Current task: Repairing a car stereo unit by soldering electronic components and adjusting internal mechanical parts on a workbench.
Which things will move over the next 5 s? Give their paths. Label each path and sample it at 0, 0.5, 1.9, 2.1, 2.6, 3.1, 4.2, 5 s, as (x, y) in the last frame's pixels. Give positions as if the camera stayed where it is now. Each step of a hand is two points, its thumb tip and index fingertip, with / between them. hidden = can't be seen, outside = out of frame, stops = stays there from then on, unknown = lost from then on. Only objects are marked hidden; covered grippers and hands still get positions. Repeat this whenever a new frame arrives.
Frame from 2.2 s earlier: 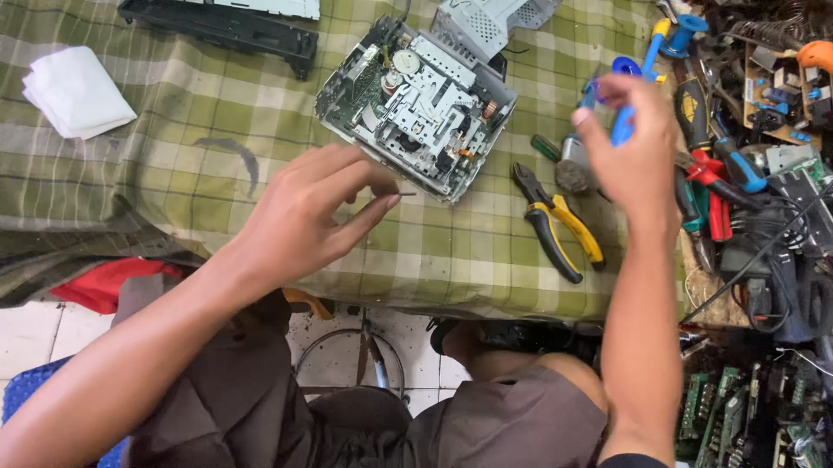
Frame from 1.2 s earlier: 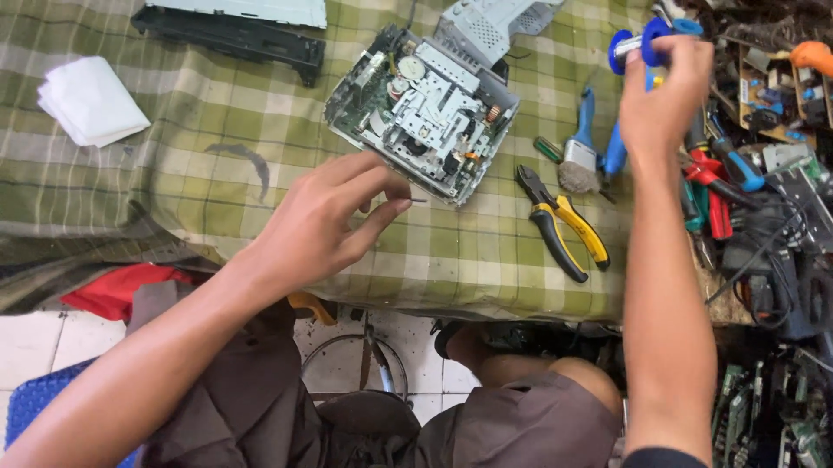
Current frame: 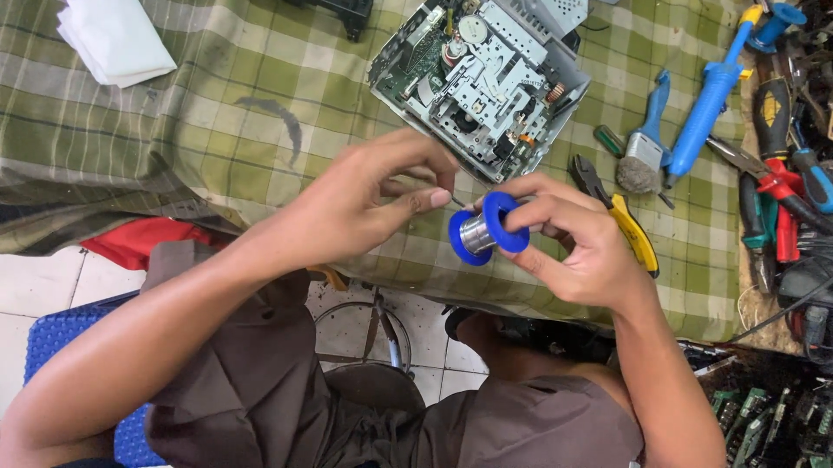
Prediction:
blue spool of solder wire: (487, 229) (499, 217) (447, 202) (439, 211) (453, 205) stops
short black wire: (456, 202) (450, 166) hidden hidden hidden hidden (499, 205) hidden
left hand: (445, 197)/(449, 192) (438, 164)/(440, 160) (423, 197)/(447, 209) (443, 204)/(445, 203) (455, 194)/(456, 196) (466, 194)/(463, 185) (490, 205)/(488, 198) (479, 200)/(472, 189)
right hand: (506, 248)/(504, 230) (486, 239)/(500, 183) (464, 214)/(467, 184) (473, 206)/(477, 199) (488, 182)/(500, 180) (490, 204)/(490, 204) (666, 175)/(665, 165) unknown

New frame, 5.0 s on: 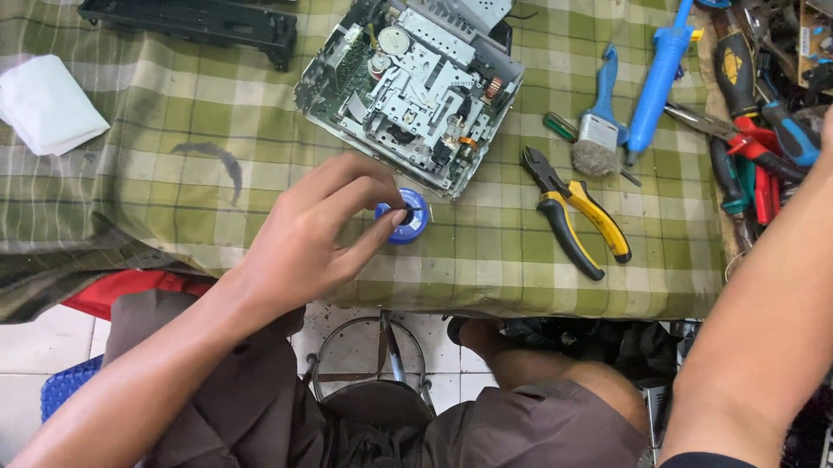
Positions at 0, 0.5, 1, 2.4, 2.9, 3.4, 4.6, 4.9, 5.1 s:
orange-handled soldering iron: hidden hidden (705, 206) (609, 228) stops

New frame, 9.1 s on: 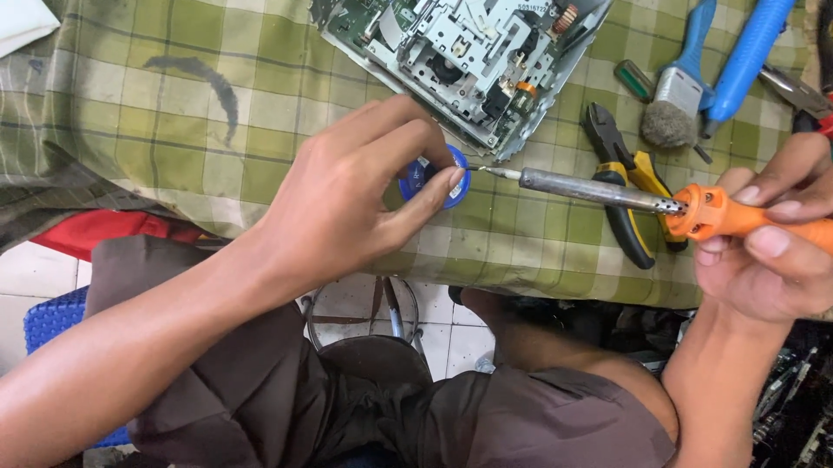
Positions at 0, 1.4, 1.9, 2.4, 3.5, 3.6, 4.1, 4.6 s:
orange-handled soldering iron: (689, 212) hidden hidden outside hidden hidden outside outside
short black wire: (470, 169) (365, 129) (342, 118) (352, 68) (351, 67) (353, 67) (359, 83) (349, 76)
left hand: (456, 170)/(431, 174) (352, 122)/(328, 133) (338, 86)/(289, 133) (331, 79)/(315, 77) (333, 78)/(319, 64) (336, 80)/(323, 65) (339, 91)/(330, 76) (331, 89)/(331, 81)

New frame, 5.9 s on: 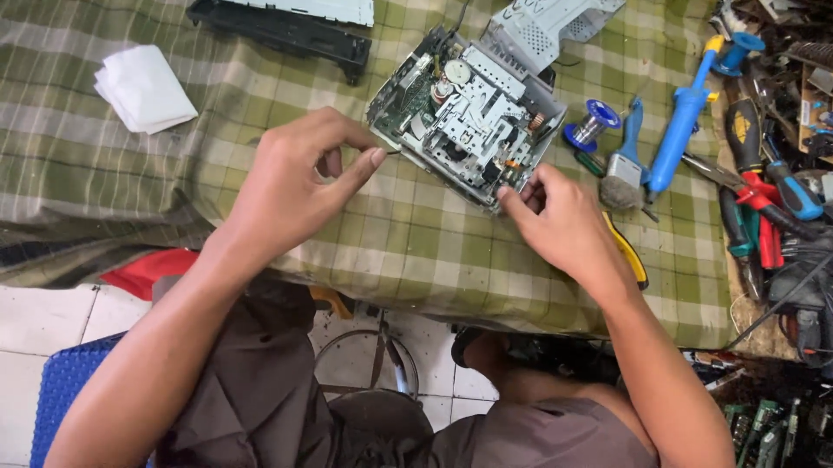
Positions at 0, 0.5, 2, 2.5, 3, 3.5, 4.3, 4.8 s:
short black wire: (391, 153) (410, 161) (448, 177) (447, 178) (440, 177) (448, 194) (451, 213) (459, 215)
open car stereo unit: (469, 121) (491, 167) (495, 167) (495, 167) (506, 157) (560, 165) (565, 132) (583, 133)
left hand: (382, 157)/(376, 156) (402, 165)/(393, 168) (443, 177)/(435, 173) (441, 180)/(434, 175) (435, 177)/(429, 173) (437, 197)/(432, 190) (441, 216)/(434, 208) (448, 220)/(443, 212)
right hand: (503, 191)/(533, 211) (561, 222)/(590, 233) (570, 202)/(593, 206) (561, 199)/(591, 232) (600, 174)/(604, 205) (658, 144)/(691, 199) (637, 121)/(668, 92) (671, 137)/(684, 99)

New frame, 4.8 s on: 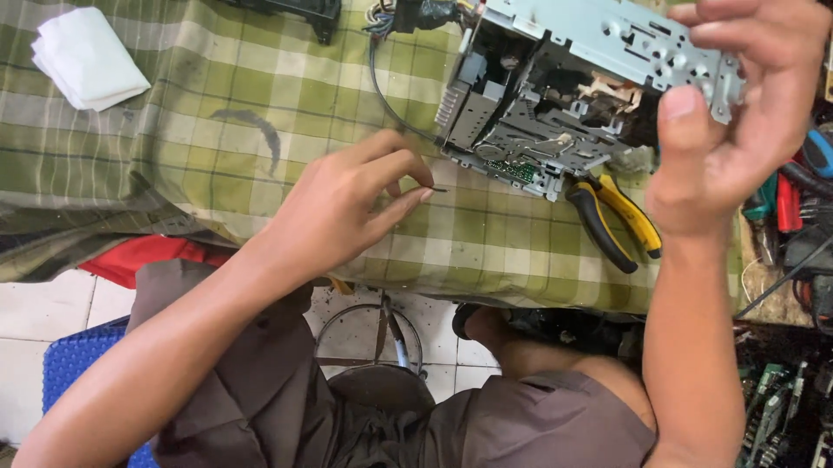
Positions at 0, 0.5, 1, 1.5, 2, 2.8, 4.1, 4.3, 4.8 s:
short black wire: (439, 190) (454, 204) (479, 213) (500, 222) (509, 228) (578, 204) (534, 204) (540, 215) (524, 204)
left hand: (427, 196)/(421, 187) (442, 207)/(430, 198) (472, 210)/(447, 212) (491, 219)/(472, 218) (507, 237)/(482, 229) (482, 210)/(496, 163) (498, 246)/(497, 227) (510, 251)/(506, 236) (521, 218)/(523, 211)
right hand: (684, 88)/(703, 39) (671, 149)/(805, 84) (626, 195)/(619, 187) (584, 204)/(581, 196) (515, 242)/(521, 223) (588, 212)/(588, 196) (542, 217)/(552, 229) (542, 228)/(552, 237) (526, 217)/(536, 225)

